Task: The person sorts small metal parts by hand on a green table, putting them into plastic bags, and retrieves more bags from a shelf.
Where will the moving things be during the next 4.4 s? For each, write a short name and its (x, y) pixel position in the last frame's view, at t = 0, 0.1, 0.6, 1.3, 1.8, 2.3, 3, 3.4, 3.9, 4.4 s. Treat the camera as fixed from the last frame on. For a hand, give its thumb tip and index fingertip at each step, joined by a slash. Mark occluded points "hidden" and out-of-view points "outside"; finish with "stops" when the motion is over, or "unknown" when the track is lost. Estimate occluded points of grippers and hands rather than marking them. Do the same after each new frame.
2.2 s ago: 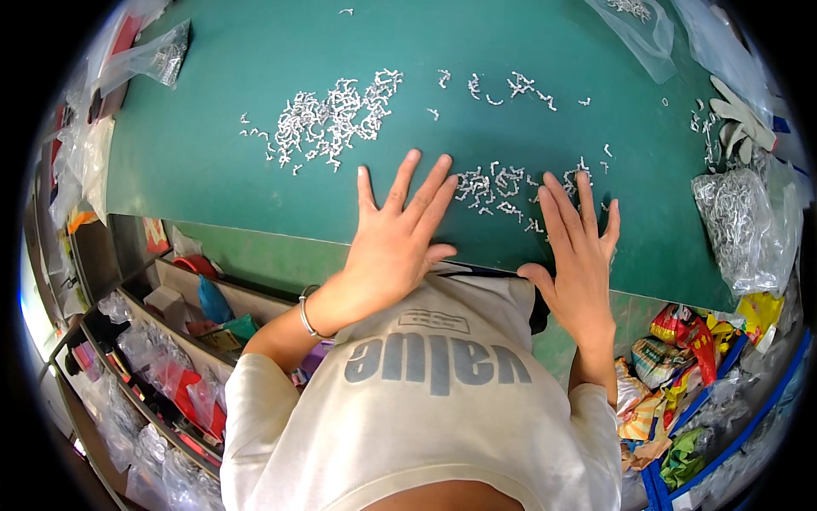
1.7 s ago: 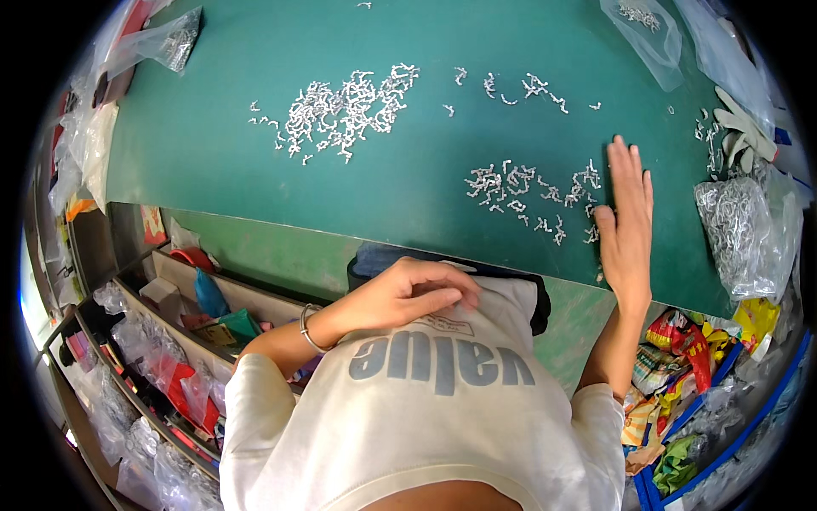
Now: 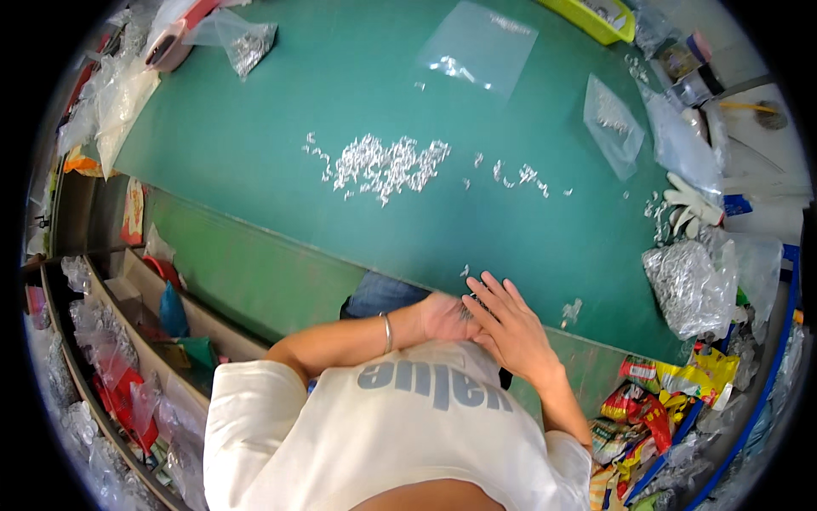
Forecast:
wide clear plastic bag: (479, 49) (479, 49) (479, 49) (488, 34) (503, 20) (490, 55) (498, 56) (500, 50) (500, 58) (499, 58)
handful of small curved metal parts: (467, 310) (464, 319) (453, 313) (433, 148) (493, 39) (507, 33) stops
left hand: (465, 268)/(502, 286) (479, 272)/(510, 301) (471, 289)/(489, 305) (436, 115)/(463, 120) (471, 5)/(481, 16) (451, 95)/(461, 83) (466, 100)/(479, 64) (471, 87)/(475, 79) (481, 91)/(491, 80) (472, 99)/(481, 87)
right hand: (477, 340)/(466, 297) (472, 361)/(461, 319) (467, 356)/(456, 318) (499, 85)/(502, 84) (515, 40)/(522, 48) (547, 89)/(544, 84) (523, 108)/(524, 107) (516, 116)/(512, 97) (479, 83)/(491, 55) (484, 112)/(504, 78)

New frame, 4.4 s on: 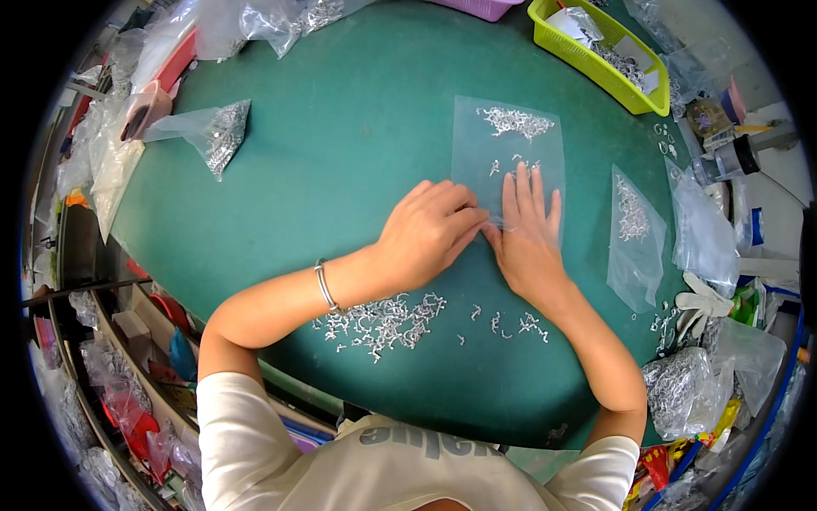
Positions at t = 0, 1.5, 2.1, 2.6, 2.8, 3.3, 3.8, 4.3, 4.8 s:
wide clear plastic bag: (508, 166) (511, 169) (511, 171) (512, 172) (512, 171) (514, 175) (510, 198) stops
small cluster of curved metal parts: (525, 324) (525, 324) (525, 324) (525, 324) (525, 324) (525, 324) (508, 334) (516, 361) (526, 368)
left hand: (472, 227)/(483, 215) (476, 246)/(483, 238) (470, 248)/(488, 237) (471, 248)/(484, 237) (469, 246)/(484, 235) (466, 231)/(482, 217) (451, 373)/(495, 347) (436, 377)/(476, 353) (475, 340)/(493, 330)
right hand: (486, 223)/(513, 178) (494, 183)/(511, 143) (498, 221)/(522, 175) (497, 212)/(523, 167) (482, 241)/(495, 191) (496, 251)/(495, 205) (507, 389)/(517, 344) (509, 395)/(521, 353) (507, 374)/(515, 341)

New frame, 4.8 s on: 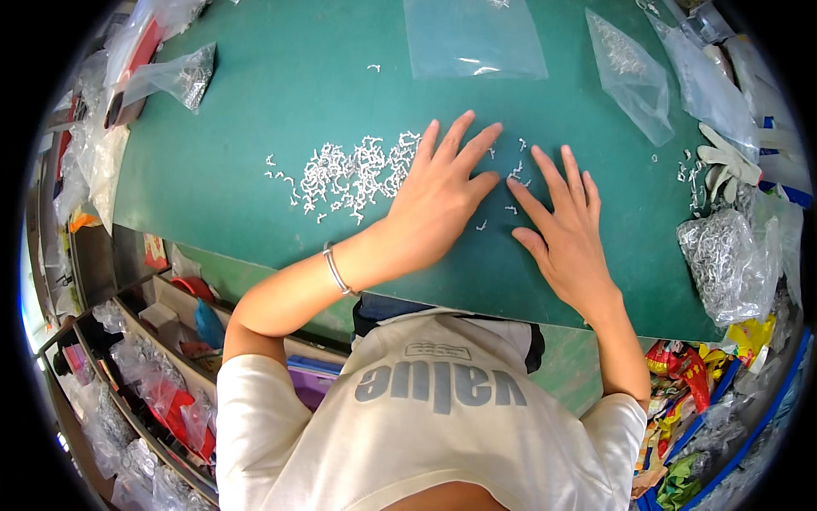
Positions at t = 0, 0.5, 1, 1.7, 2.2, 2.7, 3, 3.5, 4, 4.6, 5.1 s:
single curved metal part: hidden hidden hidden hidden hidden hidden hidden hidden hidden (567, 211) (593, 219)
left hand: (473, 194)/(490, 176) (582, 148)/(586, 142) (480, 187)/(509, 155) (456, 332)/(476, 324) (476, 272)/(505, 290) (478, 263)/(516, 286) stops
right hand: (520, 232)/(519, 188) (627, 188)/(620, 175) (581, 211)/(581, 171) (548, 201)/(513, 176) (570, 250)/(569, 206) (531, 268)/(536, 198) (504, 202)/(478, 153) (591, 236)/(564, 218) (590, 225)/(557, 206) (581, 226)/(567, 209) (590, 224)/(585, 219)

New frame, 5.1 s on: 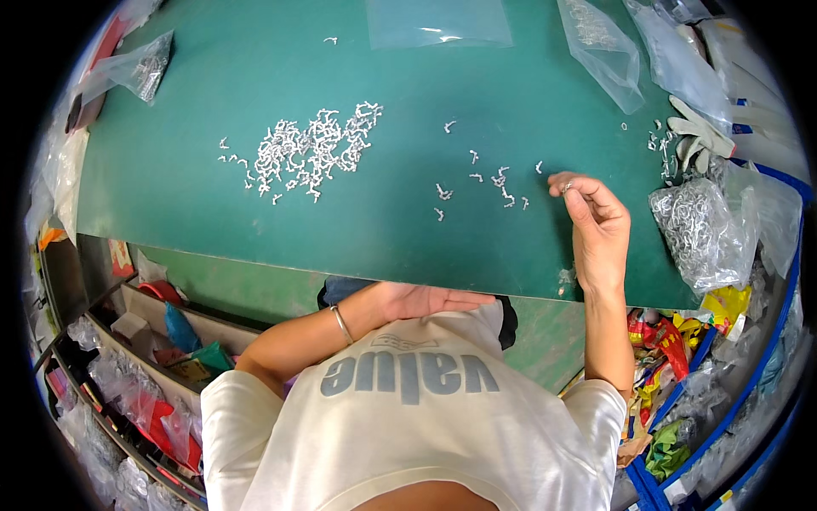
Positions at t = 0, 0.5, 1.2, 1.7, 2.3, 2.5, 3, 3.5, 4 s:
single curved metal part: (566, 188) (572, 188) (616, 163) (616, 69) hidden hidden hidden hidden hidden
right hand: (563, 193)/(557, 187) (577, 192)/(567, 182) (614, 160)/(609, 149) (620, 78)/(616, 65) (611, 46)/(615, 46) (611, 48)/(614, 51) (610, 56)/(603, 58) (590, 124)/(589, 88) (647, 190)/(661, 173)

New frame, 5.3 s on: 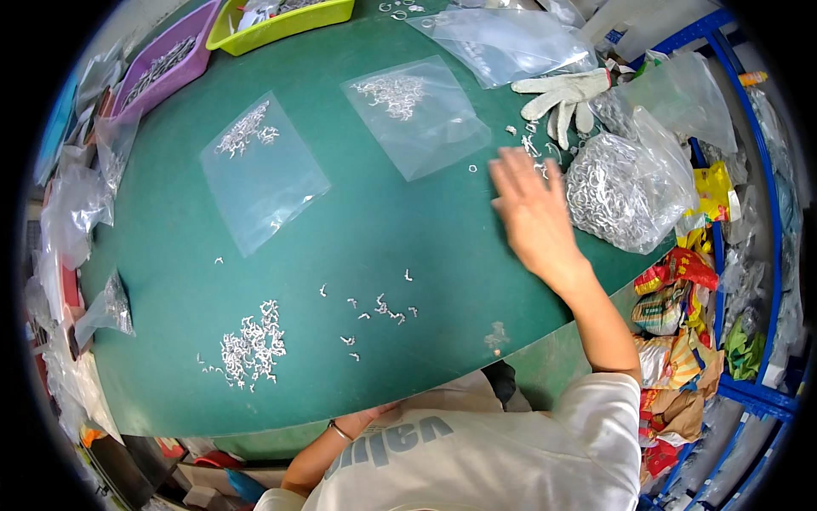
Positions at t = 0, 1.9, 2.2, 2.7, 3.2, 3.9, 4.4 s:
left hand: (366, 365)/(396, 360) (380, 358)/(404, 352) (386, 352)/(412, 345) (379, 354)/(400, 349) (343, 444)/(351, 427) (311, 405)/(301, 377) (314, 376)/(306, 372)
right hand: (498, 205)/(502, 163) (498, 161)/(488, 153) (455, 132)/(453, 121) (464, 156)/(458, 139) (339, 306)/(307, 295) (310, 329)/(297, 330) (311, 316)/(303, 310)

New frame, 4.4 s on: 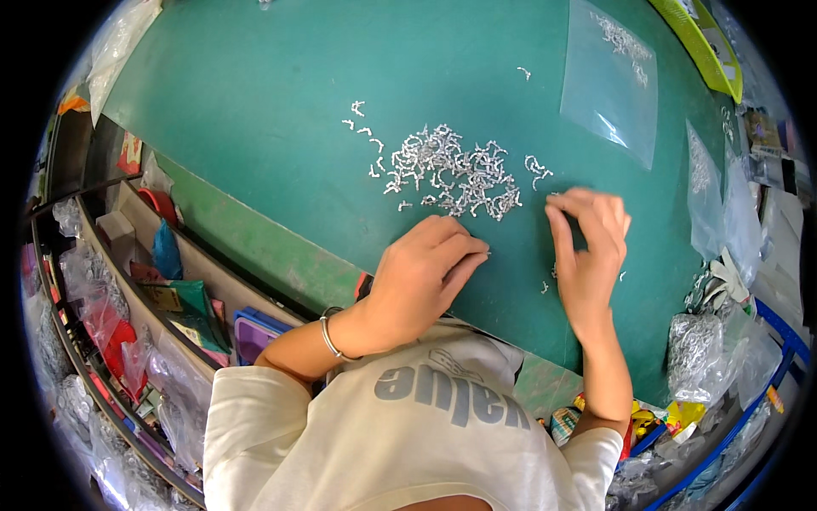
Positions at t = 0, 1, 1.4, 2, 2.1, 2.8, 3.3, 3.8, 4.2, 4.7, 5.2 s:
left hand: (479, 261)/(482, 252) (472, 275)/(488, 257) (455, 257)/(474, 234) (465, 290)/(485, 272) (462, 290)/(485, 273) (422, 212)/(431, 190) (427, 238)/(431, 213) (410, 211)/(420, 195) (414, 214)/(429, 194) (403, 215)/(404, 200) (409, 205)/(419, 180)
right hand: (541, 216)/(548, 206) (540, 239)/(532, 211) (551, 276)/(524, 242) (520, 318)/(500, 281) (515, 317)/(501, 278) (497, 254)/(491, 203) (494, 247)/(487, 201) (496, 287)/(492, 247) unknown

